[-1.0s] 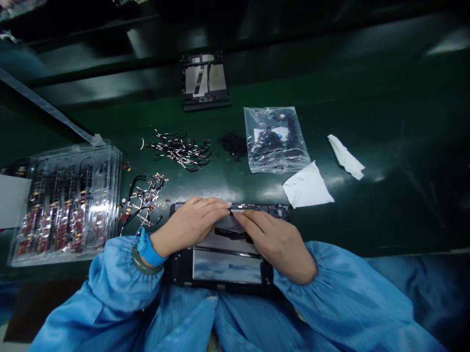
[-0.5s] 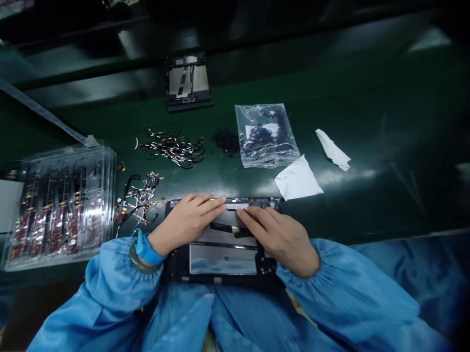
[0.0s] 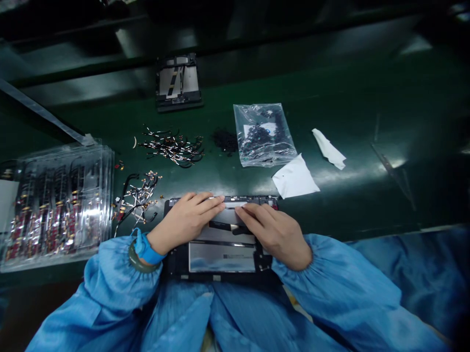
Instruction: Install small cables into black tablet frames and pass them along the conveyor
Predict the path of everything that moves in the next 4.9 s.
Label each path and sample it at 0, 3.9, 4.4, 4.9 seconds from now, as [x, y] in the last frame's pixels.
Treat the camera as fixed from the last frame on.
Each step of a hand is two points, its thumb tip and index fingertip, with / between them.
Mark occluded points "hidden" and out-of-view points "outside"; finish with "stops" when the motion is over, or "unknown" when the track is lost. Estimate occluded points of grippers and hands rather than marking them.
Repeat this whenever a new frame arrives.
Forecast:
black tablet frame with silver panel: [220, 238] [184, 65] stops
black tablet frame with silver panel: [178, 81] [111, 88] [92, 56] [216, 238]
black tweezers: [239, 231] [354, 40] [336, 174] [299, 163]
left hand: [210, 216]/[224, 208] [101, 80]/[103, 82] [76, 60]/[74, 46] [167, 225]/[168, 217]
right hand: [247, 216]/[238, 209] [314, 48]/[296, 62] [312, 163]/[307, 164] [276, 161]/[278, 159]

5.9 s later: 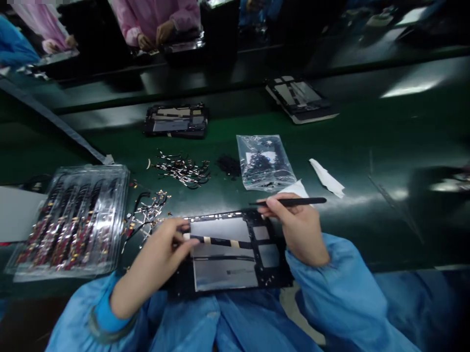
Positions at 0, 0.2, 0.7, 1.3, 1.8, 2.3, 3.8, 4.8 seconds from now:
black tweezers: [292, 202] [256, 217] [236, 222] [244, 212] [225, 224] [234, 216] [253, 212] [217, 234]
left hand: [193, 240]/[188, 228] [227, 249]/[220, 230] [227, 246]/[217, 242] [184, 238]/[182, 225] [216, 253]/[212, 247] [199, 249]/[199, 242] [153, 240]/[154, 244] [127, 202]/[127, 203]
right hand: [265, 199]/[268, 200] [237, 219]/[240, 220] [225, 218]/[230, 227] [225, 213]/[230, 216] [217, 220]/[219, 230] [224, 214]/[227, 220] [229, 208]/[238, 209] [204, 234]/[200, 228]

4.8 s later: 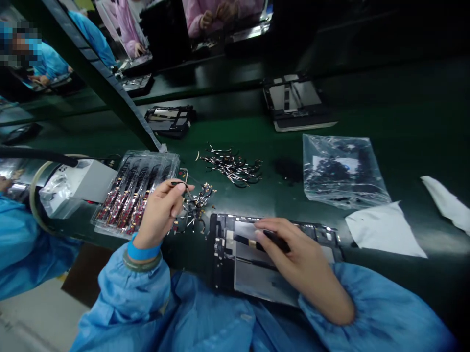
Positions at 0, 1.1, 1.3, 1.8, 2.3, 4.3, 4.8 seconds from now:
black tweezers: [275, 239] [254, 246] [274, 254] [290, 232] [265, 241] [285, 249] [279, 248]
small black flex cable: [181, 184] [248, 211] [231, 214] [254, 216] [240, 217] hidden hidden
left hand: [188, 185]/[186, 186] [235, 226]/[241, 228] [237, 223]/[241, 229] [245, 230]/[248, 225] [234, 219]/[235, 215] [100, 232]/[77, 226] [261, 245]/[262, 234]
right hand: [258, 235]/[253, 227] [256, 228]/[247, 223] [262, 234]/[255, 233] [259, 218]/[253, 215] [248, 229]/[243, 220] [291, 237]/[278, 228] [291, 242]/[277, 230]

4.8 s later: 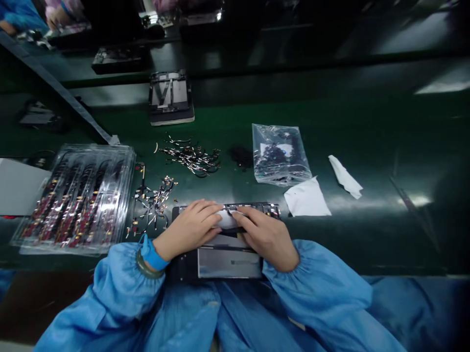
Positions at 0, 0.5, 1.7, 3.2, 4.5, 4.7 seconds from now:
black tablet frame with silver panel: [226, 242] [226, 242] [229, 242] [230, 239] [197, 200] [200, 201]
black tweezers: [235, 231] [237, 228] [238, 232] [240, 233] [301, 255] [299, 255]
left hand: [220, 231]/[221, 221] [224, 230]/[225, 220] [218, 222]/[227, 218] [218, 221]/[231, 215] [242, 216]/[228, 234] [244, 218]/[228, 233]
right hand: [244, 223]/[233, 215] [244, 222]/[235, 213] [245, 224]/[236, 214] [253, 222]/[243, 215] [274, 257]/[269, 257] [271, 258]/[268, 256]

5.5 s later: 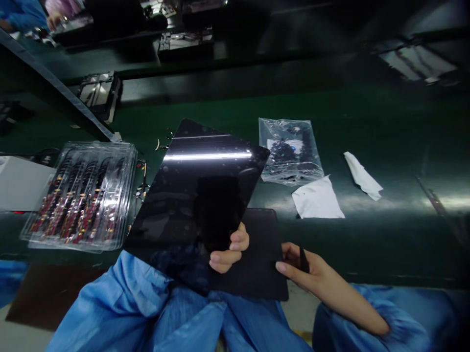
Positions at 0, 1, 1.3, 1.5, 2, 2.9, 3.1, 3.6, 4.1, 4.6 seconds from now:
black tablet frame with silver panel: [197, 203] [143, 134] [117, 102] [96, 76] stops
black tweezers: [303, 259] [260, 152] [251, 128] [245, 114] [199, 185] [182, 161] [178, 156] [183, 158] [188, 161] [191, 170]
small black flex cable: hidden hidden hidden hidden hidden hidden hidden [146, 180] [143, 194] [153, 171]
left hand: [248, 221]/[230, 238] [153, 212]/[154, 202] [164, 197]/[164, 189] [165, 191]/[167, 191] [163, 188]/[163, 190] [158, 188]/[163, 186] [150, 187]/[156, 183] [130, 183]/[141, 183] [147, 191]/[145, 189] [151, 179]/[154, 177]

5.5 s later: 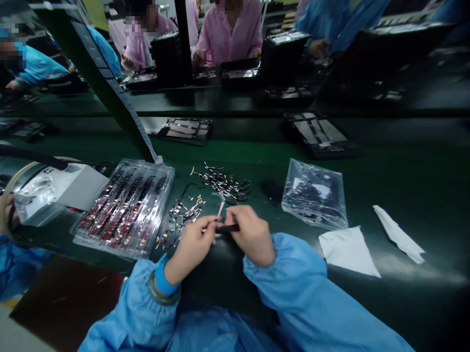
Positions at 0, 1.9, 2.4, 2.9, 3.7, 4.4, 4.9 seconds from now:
black tablet frame with silver panel: [317, 132] [280, 128] [299, 146] [241, 226] [257, 277] [254, 275] [254, 275]
black tweezers: [227, 229] hidden hidden [297, 312] [352, 238] [339, 229] [296, 244]
small black flex cable: [221, 207] hidden [28, 287] hidden hidden [215, 216] [247, 232]
right hand: [234, 215]/[226, 214] [297, 132]/[310, 134] [331, 163]/[350, 175] [263, 298]/[254, 286] [327, 227]/[324, 222] [317, 218]/[314, 217] [282, 240]/[276, 242]

